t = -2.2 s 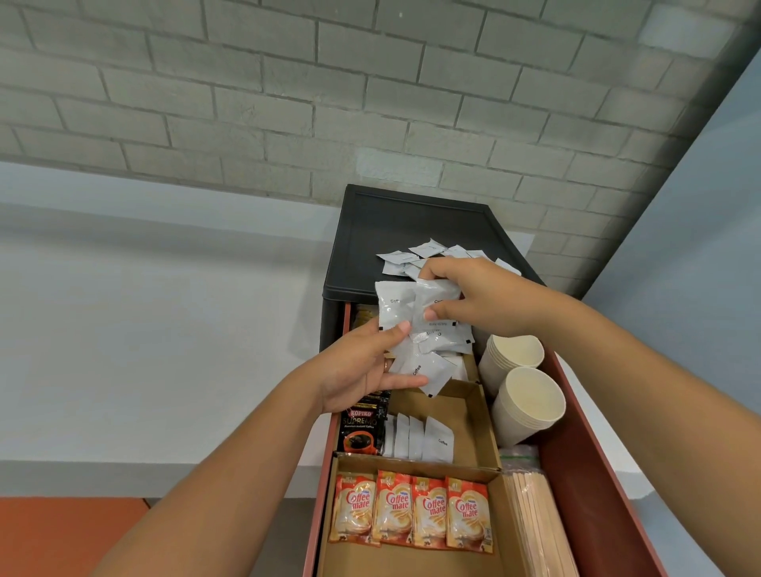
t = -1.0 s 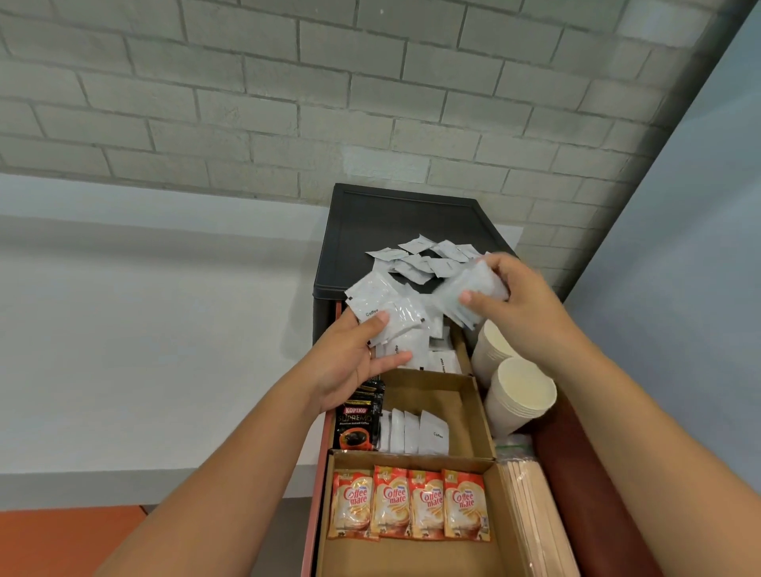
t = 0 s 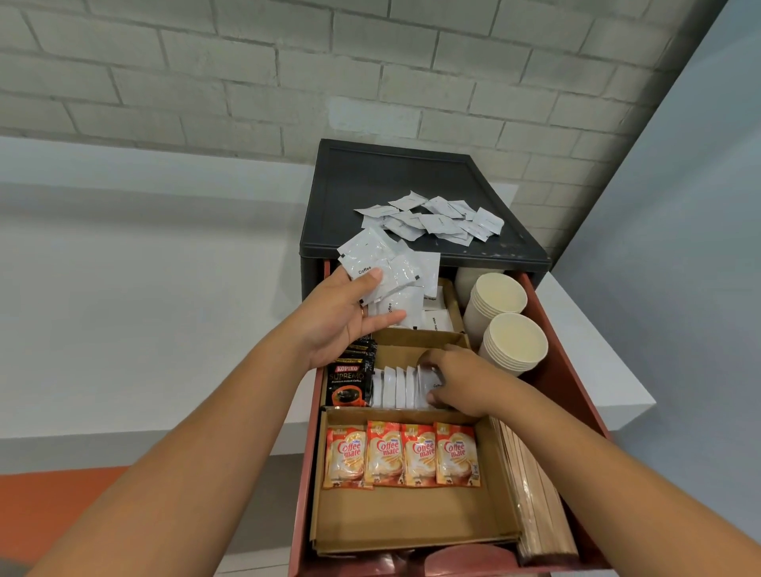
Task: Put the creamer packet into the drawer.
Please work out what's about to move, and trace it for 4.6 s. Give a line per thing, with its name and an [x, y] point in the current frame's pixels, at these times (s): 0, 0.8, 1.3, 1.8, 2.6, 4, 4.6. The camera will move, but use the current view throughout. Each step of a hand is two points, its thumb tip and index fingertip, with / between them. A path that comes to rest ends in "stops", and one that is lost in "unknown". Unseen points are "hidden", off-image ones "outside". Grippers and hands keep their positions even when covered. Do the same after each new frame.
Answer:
bunch of white packets: [388, 270] [387, 269] [389, 270] [388, 269] [386, 271] [383, 284] [386, 289]
white packet: hidden hidden hidden hidden [429, 255] [380, 265] [375, 273]
left hand: [380, 271]/[384, 252] [381, 270]/[385, 254] [383, 270]/[386, 252] [387, 274]/[391, 251] [389, 275]/[391, 250] [395, 280]/[405, 260] [395, 291]/[402, 259]
right hand: [423, 393]/[415, 354] [416, 380]/[413, 358] [440, 309]/[422, 308] [418, 259]/[422, 264] [436, 244]/[429, 228] [377, 271]/[359, 245] [370, 280]/[367, 267]

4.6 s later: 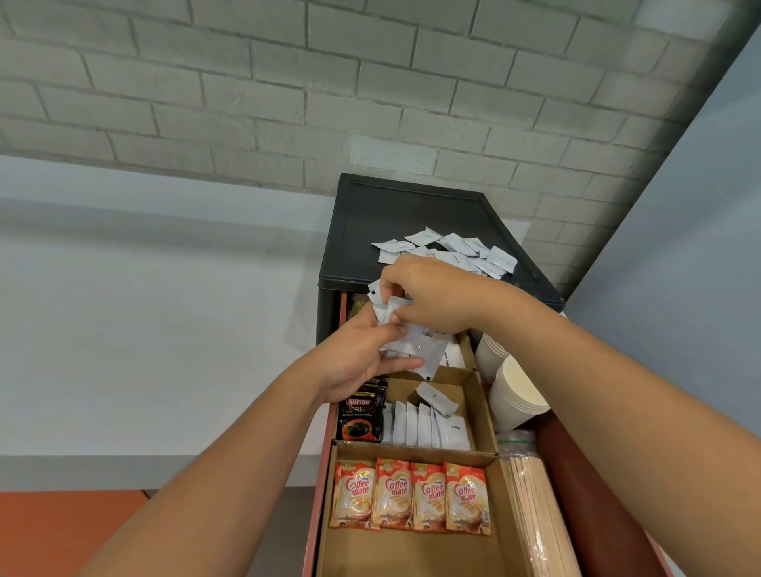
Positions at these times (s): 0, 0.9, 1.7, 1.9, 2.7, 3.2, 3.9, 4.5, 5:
bunch of white packets: [402, 326] [397, 306] [398, 308] [397, 305] stops
white packet: [392, 309] [421, 323] [450, 307] [441, 304] [458, 416] [465, 422] [470, 437] [458, 430] [449, 425]
left hand: [411, 328]/[418, 297] [397, 302]/[406, 283] [397, 309]/[404, 289] [394, 308]/[401, 287] stops
right hand: [387, 316]/[385, 303] [410, 301]/[398, 306] [454, 285]/[440, 292] [462, 298]/[435, 295] [438, 404]/[433, 394] [457, 406]/[440, 401] [472, 428]/[431, 392] [465, 437]/[454, 406] [454, 431]/[447, 385]

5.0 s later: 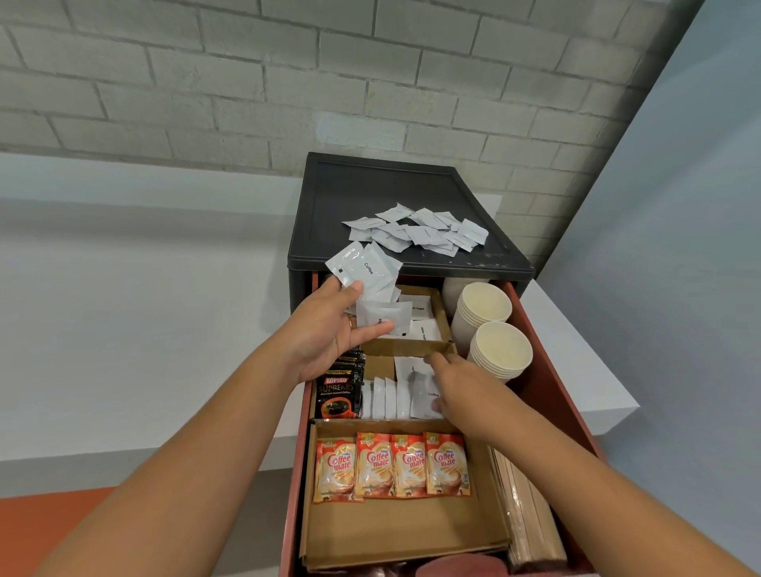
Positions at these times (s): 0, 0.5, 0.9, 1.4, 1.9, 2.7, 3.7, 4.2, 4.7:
white packet: [410, 369] [410, 369] [410, 369] [410, 369] [400, 359] [410, 345] [386, 356] [377, 358] [374, 363]
right hand: [432, 401]/[424, 358] [454, 390]/[429, 365] [444, 398]/[430, 378] [437, 390]/[412, 369] [414, 364]/[396, 350] [423, 345]/[405, 322] [398, 346]/[391, 336] [387, 342]/[377, 325] [408, 391]/[407, 376]

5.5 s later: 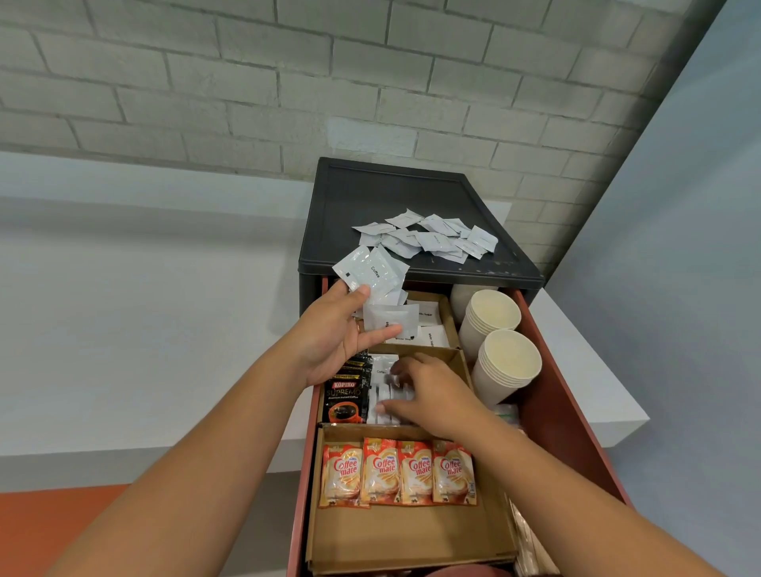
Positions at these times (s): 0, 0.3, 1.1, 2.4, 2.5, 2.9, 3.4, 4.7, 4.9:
bunch of white packets: [375, 281] [376, 281] [362, 275] [365, 275] [365, 275] [366, 281] [356, 274] stops
white packet: [392, 320] [394, 321] [406, 346] [393, 369] [392, 368] [391, 369] [391, 369] hidden hidden
white packet: hidden hidden hidden hidden hidden [387, 272] [423, 295] [403, 370] [401, 366]
left hand: [369, 286]/[378, 267] [372, 286]/[381, 267] [362, 283]/[368, 262] [365, 285]/[370, 263] [364, 285]/[370, 263] [376, 291]/[376, 264] [365, 292]/[356, 258] stops
right hand: [376, 401]/[389, 370] [420, 305]/[419, 307] [413, 355]/[419, 352] [387, 365]/[383, 362] [392, 361]/[385, 359] [387, 268]/[397, 251] [436, 288]/[428, 262] [411, 365]/[401, 354] [402, 353]/[390, 345]

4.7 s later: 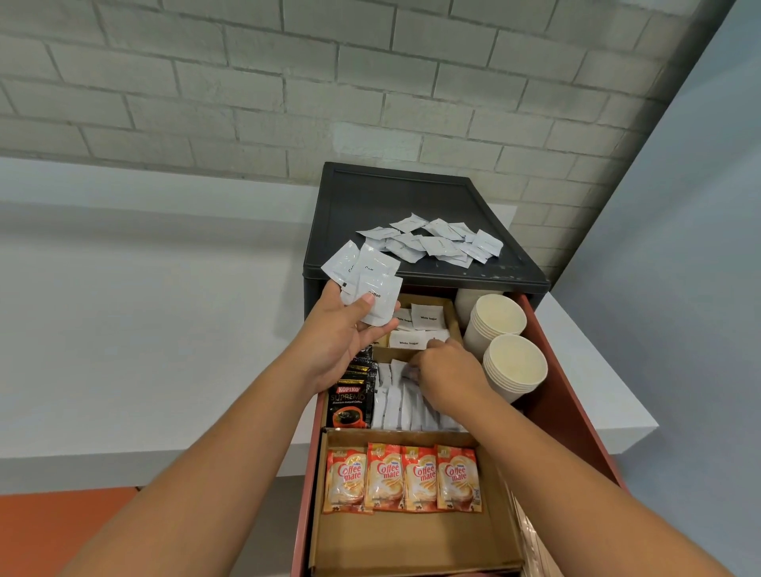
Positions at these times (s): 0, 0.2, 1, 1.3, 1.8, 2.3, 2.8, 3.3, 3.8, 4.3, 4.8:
white packet: hidden hidden hidden hidden [392, 299] [405, 289] [425, 364] [419, 370] stops
right hand: [415, 370]/[406, 358] [406, 358]/[395, 349] [419, 389]/[387, 376] [418, 359]/[398, 350] [390, 295]/[403, 263] [415, 272]/[409, 273] [443, 359]/[432, 345] [438, 371]/[425, 341] [441, 360]/[421, 334] [440, 370]/[423, 337] [436, 374]/[422, 349]

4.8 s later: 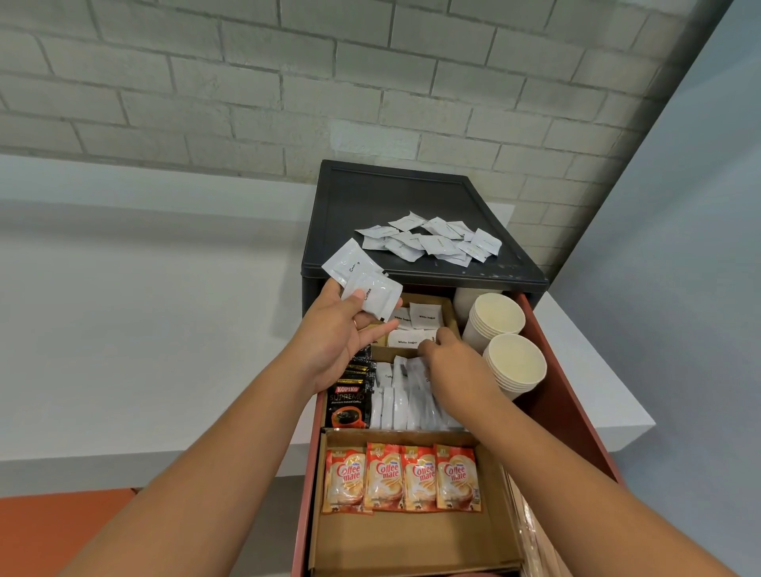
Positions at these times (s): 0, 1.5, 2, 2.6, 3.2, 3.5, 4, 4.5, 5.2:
bunch of white packets: [363, 280] [363, 279] [363, 280] [366, 281] [392, 284] [391, 290] [404, 295] [413, 323] [429, 356]
left hand: [366, 291]/[364, 262] [366, 291]/[364, 260] [366, 292]/[365, 262] [369, 292]/[368, 262] [372, 288]/[391, 274] [386, 300]/[408, 297] [380, 301]/[410, 304] [406, 321]/[408, 307] [380, 318]/[389, 301]
right hand: [435, 374]/[421, 348] [380, 387]/[394, 373] [423, 370]/[414, 358] [428, 348]/[416, 336] [431, 289]/[432, 286] [410, 307]/[410, 305] [398, 304]/[400, 293] [412, 326]/[416, 282] [441, 344]/[414, 329]

